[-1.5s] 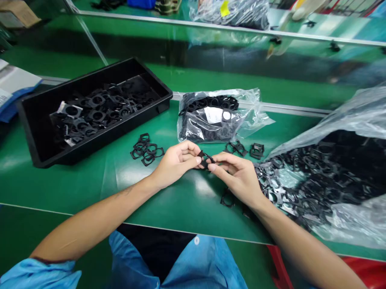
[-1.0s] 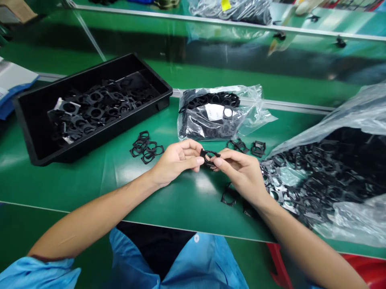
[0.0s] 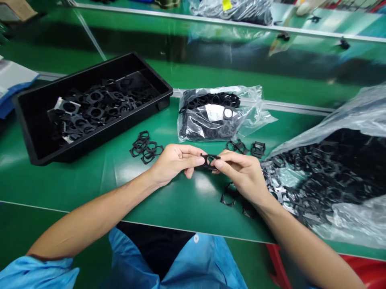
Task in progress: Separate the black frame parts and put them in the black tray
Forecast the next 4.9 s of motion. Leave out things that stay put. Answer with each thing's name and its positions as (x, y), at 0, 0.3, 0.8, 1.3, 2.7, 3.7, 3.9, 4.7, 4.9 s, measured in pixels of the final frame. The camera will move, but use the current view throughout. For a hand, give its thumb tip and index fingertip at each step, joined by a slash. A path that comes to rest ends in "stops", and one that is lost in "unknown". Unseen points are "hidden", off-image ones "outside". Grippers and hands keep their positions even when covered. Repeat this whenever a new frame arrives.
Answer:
black plastic frame assembly: (209, 161) (210, 162) (210, 165) (208, 162) (208, 161) (163, 114) (97, 77) hidden hidden
left hand: (209, 159)/(206, 157) (211, 162)/(206, 160) (210, 172)/(206, 166) (210, 161)/(203, 157) (201, 160)/(200, 161) (155, 115)/(158, 113) (93, 81)/(99, 77) (148, 135)/(150, 130) (166, 147)/(170, 140)
right hand: (212, 160)/(213, 168) (211, 160)/(212, 168) (210, 160)/(211, 171) (211, 159)/(211, 159) (212, 162)/(215, 162) (210, 161)/(209, 159) (211, 158)/(209, 164) (209, 158)/(209, 153) (207, 158)/(208, 159)

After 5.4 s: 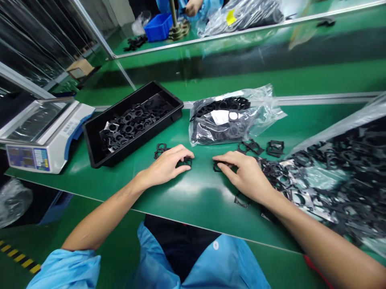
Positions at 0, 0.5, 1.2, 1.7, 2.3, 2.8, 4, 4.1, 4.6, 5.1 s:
black plate with round hole: (218, 166) (218, 163) (222, 151) (216, 155) (216, 156) (216, 157) (217, 154) (217, 154) stops
small black square frame: (185, 163) (193, 163) (215, 155) (213, 154) (214, 156) (214, 156) (215, 154) (216, 155) (216, 154) (218, 157)
left hand: (188, 166)/(193, 159) (197, 159)/(199, 161) (216, 153)/(213, 151) (212, 153)/(211, 150) (211, 152)/(210, 151) (211, 153)/(209, 151) (213, 157)/(210, 156) (213, 156)/(210, 154) (212, 153)/(210, 151) (213, 155)/(211, 156)
right hand: (219, 162)/(210, 161) (216, 158)/(217, 155) (221, 153)/(229, 150) (217, 158)/(219, 156) (218, 158)/(220, 158) (217, 158)/(220, 159) (217, 157)/(222, 159) (219, 156)/(221, 158) (221, 156)/(219, 158) (220, 156)/(225, 157)

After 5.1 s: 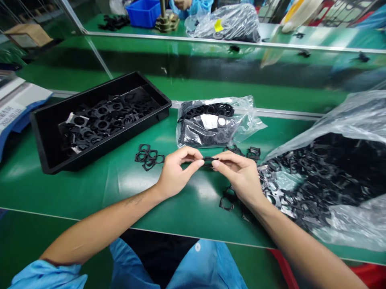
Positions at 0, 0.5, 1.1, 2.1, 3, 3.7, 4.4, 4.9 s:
left hand: (203, 160)/(200, 160) (199, 159)/(203, 157) (198, 158)/(203, 159) (201, 166)/(204, 169) (206, 164)/(204, 163) (207, 165)/(206, 164) (207, 163)/(204, 164) (208, 164)/(203, 163)
right hand: (210, 161)/(213, 162) (213, 160)/(219, 163) (214, 159)/(217, 153) (216, 167)/(211, 168) (211, 164)/(214, 163) stops

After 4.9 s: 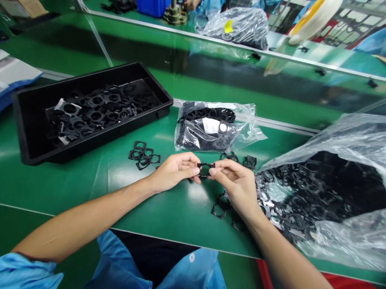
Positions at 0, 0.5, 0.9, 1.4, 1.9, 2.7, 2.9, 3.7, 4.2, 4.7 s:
left hand: (205, 170)/(199, 167) (203, 170)/(198, 164) (203, 166)/(197, 163) (203, 168)/(199, 164) (203, 172)/(202, 166) (206, 180)/(201, 173) (205, 173)/(201, 168) (204, 172)/(202, 167) (199, 167)/(199, 167) (197, 169)/(197, 172)
right hand: (207, 168)/(212, 167) (203, 173)/(208, 163) (203, 171)/(204, 171) (204, 176)/(202, 174) (207, 172)/(207, 177) (205, 170)/(206, 177) (204, 171)/(207, 177) (208, 171)/(210, 172) (209, 170)/(205, 169) (211, 171)/(213, 170)

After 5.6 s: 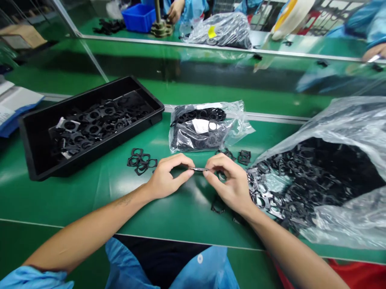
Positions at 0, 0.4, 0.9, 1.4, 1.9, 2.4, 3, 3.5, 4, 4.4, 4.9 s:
black plate with round hole: (198, 169) (191, 164) (108, 122) hidden hidden hidden hidden hidden hidden hidden hidden
small black square frame: (198, 169) (191, 164) (108, 122) hidden hidden hidden hidden hidden hidden hidden hidden
black plate with round hole: hidden hidden (222, 170) (194, 172) (196, 171) (201, 166) (198, 167) stops
small black square frame: hidden hidden (159, 170) (168, 167) (187, 154) (194, 167) (193, 168) (198, 170) stops
left hand: (193, 170)/(193, 170) (185, 163)/(187, 164) (109, 123)/(114, 119) (170, 170)/(172, 163) (190, 157)/(191, 150) (196, 170)/(198, 163) (194, 170)/(199, 161) (193, 170)/(202, 166) (190, 166)/(192, 167) (190, 166)/(191, 168) (192, 167)/(191, 170)
right hand: (204, 170)/(206, 173) (205, 168)/(207, 172) (229, 156)/(224, 158) (199, 172)/(194, 173) (199, 173)/(195, 164) (200, 170)/(198, 163) (199, 170)/(198, 160) (195, 171)/(199, 166) (200, 169)/(203, 166) (200, 169)/(205, 167) (201, 169)/(206, 170)

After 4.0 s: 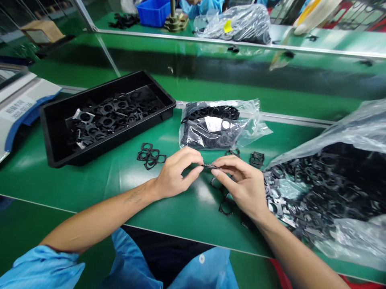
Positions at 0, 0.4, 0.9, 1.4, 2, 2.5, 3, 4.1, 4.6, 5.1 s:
left hand: (201, 166)/(203, 166) (200, 166)/(202, 168) (203, 167)/(202, 170) (199, 167)/(207, 170) (199, 163)/(205, 161) (205, 167)/(204, 166) (204, 165)/(201, 163) (209, 184)/(205, 175) (207, 175)/(203, 171) (207, 169)/(204, 165)

